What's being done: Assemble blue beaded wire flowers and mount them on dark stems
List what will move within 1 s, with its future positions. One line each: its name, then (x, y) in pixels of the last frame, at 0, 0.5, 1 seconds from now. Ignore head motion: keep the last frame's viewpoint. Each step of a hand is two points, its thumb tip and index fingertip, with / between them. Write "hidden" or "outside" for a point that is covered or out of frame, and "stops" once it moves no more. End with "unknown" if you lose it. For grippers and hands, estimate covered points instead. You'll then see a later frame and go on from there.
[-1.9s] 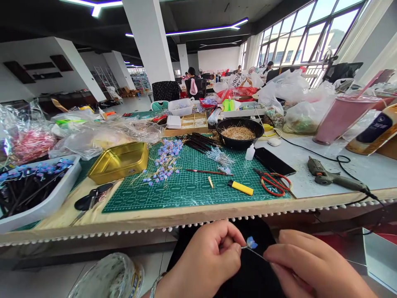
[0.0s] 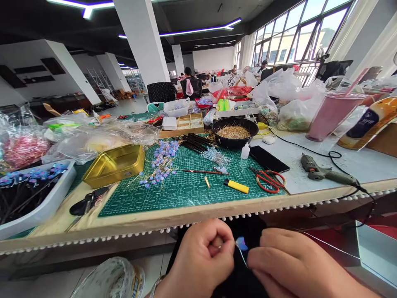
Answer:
small blue bead flower on thin wire: (241, 244) (231, 237) (239, 241)
left hand: (229, 246)/(230, 254) (228, 237)/(219, 242) (229, 243)/(229, 249)
right hand: (261, 253)/(254, 275) (250, 226)/(238, 227) (252, 235)/(239, 239)

